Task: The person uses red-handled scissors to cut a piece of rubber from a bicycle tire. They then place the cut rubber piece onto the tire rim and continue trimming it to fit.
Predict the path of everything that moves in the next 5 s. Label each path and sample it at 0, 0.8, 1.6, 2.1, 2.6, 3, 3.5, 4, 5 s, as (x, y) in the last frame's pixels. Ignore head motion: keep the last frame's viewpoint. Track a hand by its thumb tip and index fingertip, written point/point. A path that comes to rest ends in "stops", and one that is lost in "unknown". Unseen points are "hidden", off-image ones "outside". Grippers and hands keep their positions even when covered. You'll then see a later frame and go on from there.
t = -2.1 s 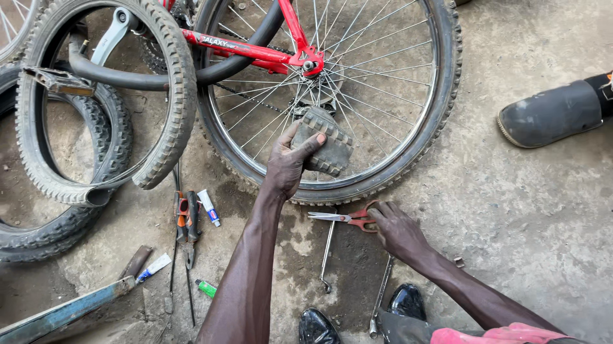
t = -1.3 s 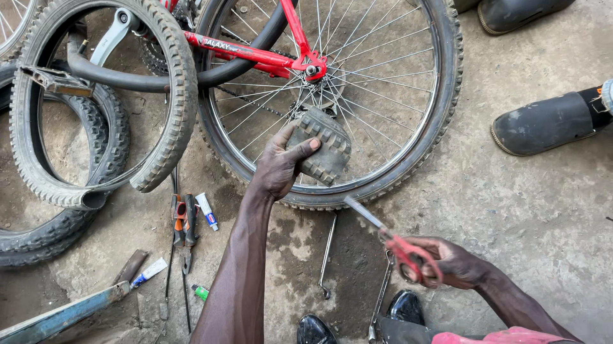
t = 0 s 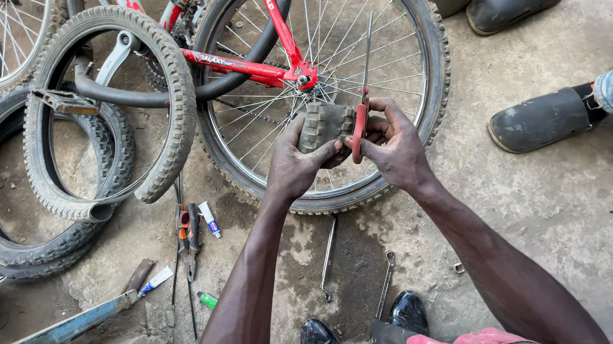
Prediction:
red-handled scissors: (364, 103) (356, 175) (364, 184) (361, 183) (359, 184) (357, 185) (364, 188) (363, 189) (368, 188)
piece of treaded tire rubber: (326, 129) (310, 127) (323, 137) (320, 136) (321, 139) (319, 138) (327, 141) (326, 142) (333, 147)
left hand: (342, 141)/(328, 120) (321, 124)/(306, 114) (333, 138)/(320, 124) (330, 140)/(318, 131) (329, 144)/(319, 136) (329, 144)/(319, 134) (338, 150)/(328, 140) (336, 152)/(325, 140) (343, 156)/(337, 150)
right hand: (344, 141)/(358, 108) (367, 198)/(344, 182) (377, 213)/(346, 192) (377, 202)/(344, 194) (385, 203)/(342, 195) (369, 205)/(340, 198) (375, 207)/(345, 197) (369, 211)/(343, 196) (376, 214)/(355, 196)

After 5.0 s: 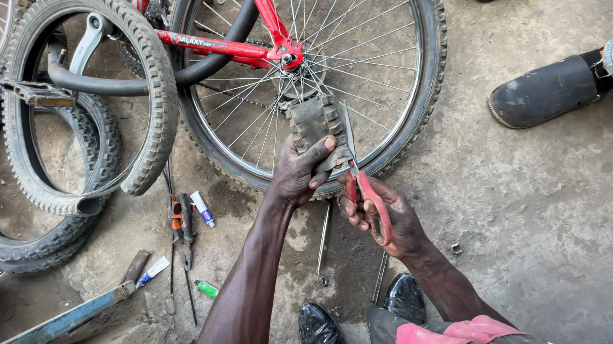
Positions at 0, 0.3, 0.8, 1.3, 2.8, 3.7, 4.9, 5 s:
piece of treaded tire rubber: (319, 132) (321, 134) (323, 134) (326, 139) (319, 141) (321, 149) (322, 163) (322, 165)
left hand: (331, 142)/(323, 135) (335, 144)/(328, 139) (337, 145)/(331, 139) (341, 149)/(341, 146) (331, 156)/(329, 153) (334, 160)/(332, 159) (334, 172)/(330, 167) (335, 175)/(330, 168)
right hand: (365, 202)/(344, 183) (380, 197)/(338, 180) (380, 195)/(339, 182) (383, 198)/(347, 176) (362, 185)/(337, 174) (366, 195)/(344, 180) (361, 190)/(345, 182) (356, 191)/(343, 179)

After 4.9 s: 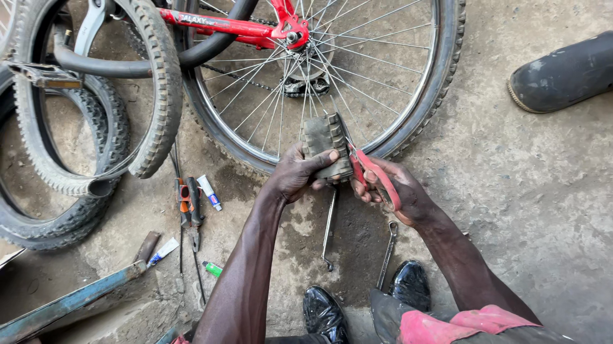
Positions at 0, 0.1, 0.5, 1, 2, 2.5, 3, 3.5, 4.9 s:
piece of treaded tire rubber: (327, 147) (326, 149) (329, 140) (334, 139) (339, 142) (343, 140) (340, 145) (337, 147) (335, 158)
left hand: (338, 157)/(335, 152) (340, 160)/(335, 152) (338, 128)/(335, 127) (331, 124)/(326, 106) (342, 126)/(334, 111) (343, 126)/(336, 113) (342, 131)/(334, 118) (341, 132)/(335, 120) (346, 143)/(341, 133)
right hand: (366, 175)/(349, 167) (361, 176)/(348, 164) (354, 175)/(357, 149) (370, 176)/(363, 151) (370, 182)/(359, 163) (370, 171)/(355, 151) (370, 175)/(355, 155) (376, 173)/(351, 156) (375, 177)/(357, 170)

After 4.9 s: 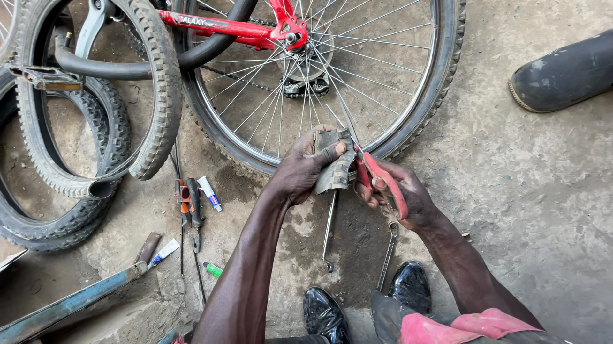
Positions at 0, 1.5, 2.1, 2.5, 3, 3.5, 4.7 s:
red-handled scissors: (362, 159) (347, 172) (316, 205) (291, 238) (276, 250) stops
piece of treaded tire rubber: (334, 160) (313, 166) (267, 134) (280, 133) (313, 145) (330, 151) (334, 163)
left hand: (344, 145)/(340, 135) (323, 155)/(314, 152) (266, 117)/(257, 118) (281, 116)/(269, 128) (305, 123)/(301, 132) (306, 140)/(297, 146) (327, 197)/(323, 171)
right hand: (374, 179)/(356, 172) (358, 182)/(339, 172) (328, 220)/(322, 194) (310, 247)/(306, 237) (333, 160)/(340, 137) (350, 148)/(338, 140) (341, 147)/(334, 153)

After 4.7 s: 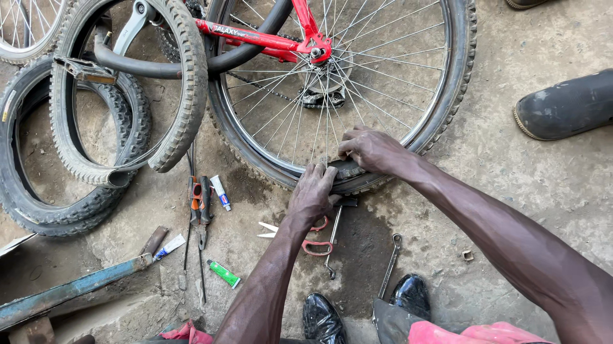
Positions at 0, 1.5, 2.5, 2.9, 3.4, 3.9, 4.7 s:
left hand: (335, 201)/(333, 176) (337, 201)/(332, 177) (342, 196)/(347, 181) (340, 198)/(345, 185) (341, 200)/(345, 186) (343, 201)/(347, 180) (345, 192)/(346, 174)
right hand: (352, 155)/(345, 159) (351, 173)/(357, 179) (361, 166)/(368, 176) (373, 197)/(366, 173) (367, 197)/(363, 180) (357, 187)/(357, 175) (355, 185)/(355, 175)

